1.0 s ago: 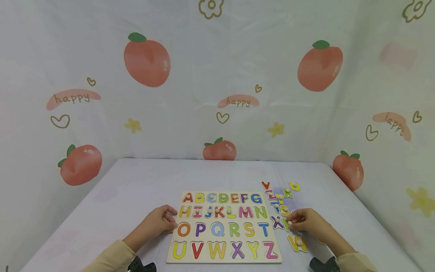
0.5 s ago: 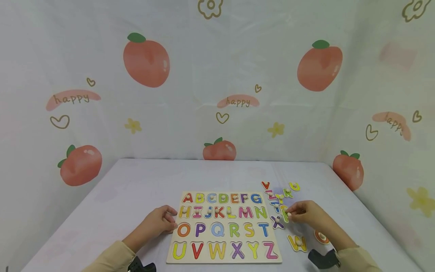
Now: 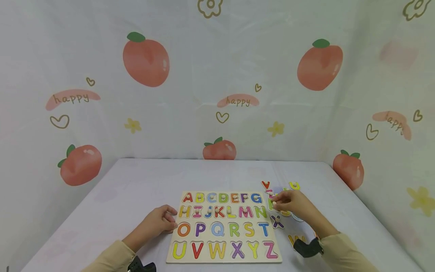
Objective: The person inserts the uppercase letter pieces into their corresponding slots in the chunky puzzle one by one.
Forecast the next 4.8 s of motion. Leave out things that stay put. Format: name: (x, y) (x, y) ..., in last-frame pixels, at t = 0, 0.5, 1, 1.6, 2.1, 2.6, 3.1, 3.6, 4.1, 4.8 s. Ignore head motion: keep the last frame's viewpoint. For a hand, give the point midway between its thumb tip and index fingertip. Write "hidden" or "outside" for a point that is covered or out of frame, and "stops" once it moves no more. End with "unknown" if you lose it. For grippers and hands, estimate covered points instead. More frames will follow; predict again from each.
green letter N piece: (273, 202) (260, 210) stops
right hand: (272, 207) (259, 211) (259, 214) (259, 215) (263, 208) (285, 192) (306, 202) (319, 223) (320, 236) (321, 239)

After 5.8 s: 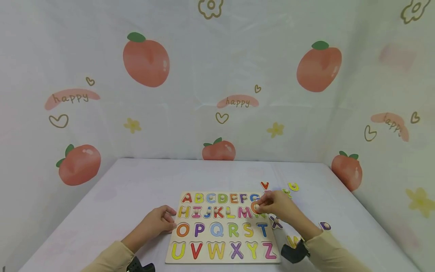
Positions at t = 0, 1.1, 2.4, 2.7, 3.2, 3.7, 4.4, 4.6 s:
orange letter O piece: (257, 207) (187, 227) (182, 230) stops
right hand: (255, 210) (185, 229) (178, 233) (178, 233) (182, 225) (218, 208) (283, 202) (297, 199)

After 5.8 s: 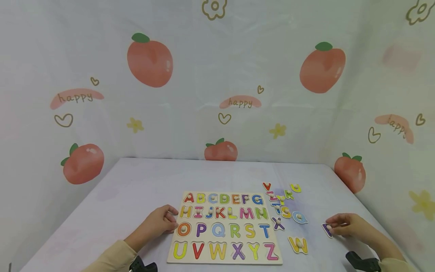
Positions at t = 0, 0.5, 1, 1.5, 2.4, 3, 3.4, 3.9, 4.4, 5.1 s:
purple letter P piece: (328, 230) (327, 229) (312, 216) (274, 204) (214, 218) (200, 228) stops
right hand: (328, 229) (328, 231) (311, 218) (273, 206) (213, 220) (198, 229) (198, 230) (198, 231) (199, 228) (257, 196)

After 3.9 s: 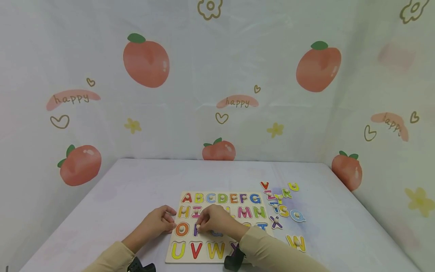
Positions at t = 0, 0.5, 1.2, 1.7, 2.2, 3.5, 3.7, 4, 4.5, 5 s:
light blue letter Q piece: (298, 216) (298, 216) (298, 216) (298, 216) (298, 215) (284, 204) (271, 202) (250, 206) (222, 220) (215, 229)
right hand: (196, 231) (197, 228) (255, 195) (292, 199) (295, 213) (282, 207) (269, 205) (247, 208) (220, 222) (212, 230)

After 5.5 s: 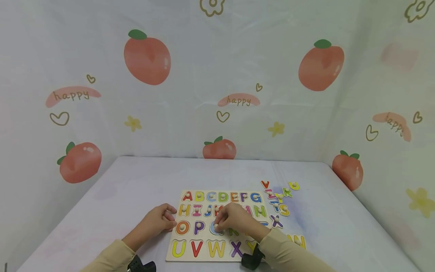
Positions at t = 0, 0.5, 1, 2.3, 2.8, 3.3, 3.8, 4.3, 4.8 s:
green letter R piece: (287, 192) (287, 192) (287, 192) (287, 192) (287, 192) (287, 192) (287, 192) (284, 189) (253, 207)
right hand: (213, 230) (213, 231) (222, 218) (286, 208) (289, 195) (286, 193) (288, 193) (284, 190) (252, 208)

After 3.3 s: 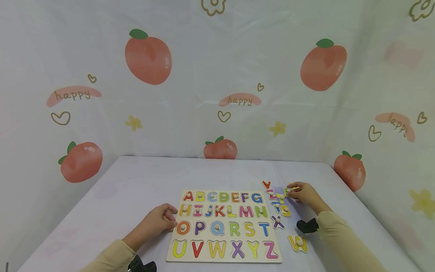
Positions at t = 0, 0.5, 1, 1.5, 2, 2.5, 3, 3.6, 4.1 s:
green letter R piece: (288, 193) (288, 193) (285, 189) (255, 208) (234, 228) stops
right hand: (287, 193) (289, 194) (285, 190) (254, 209) (232, 228) (230, 230) (230, 230) (256, 208) (283, 200)

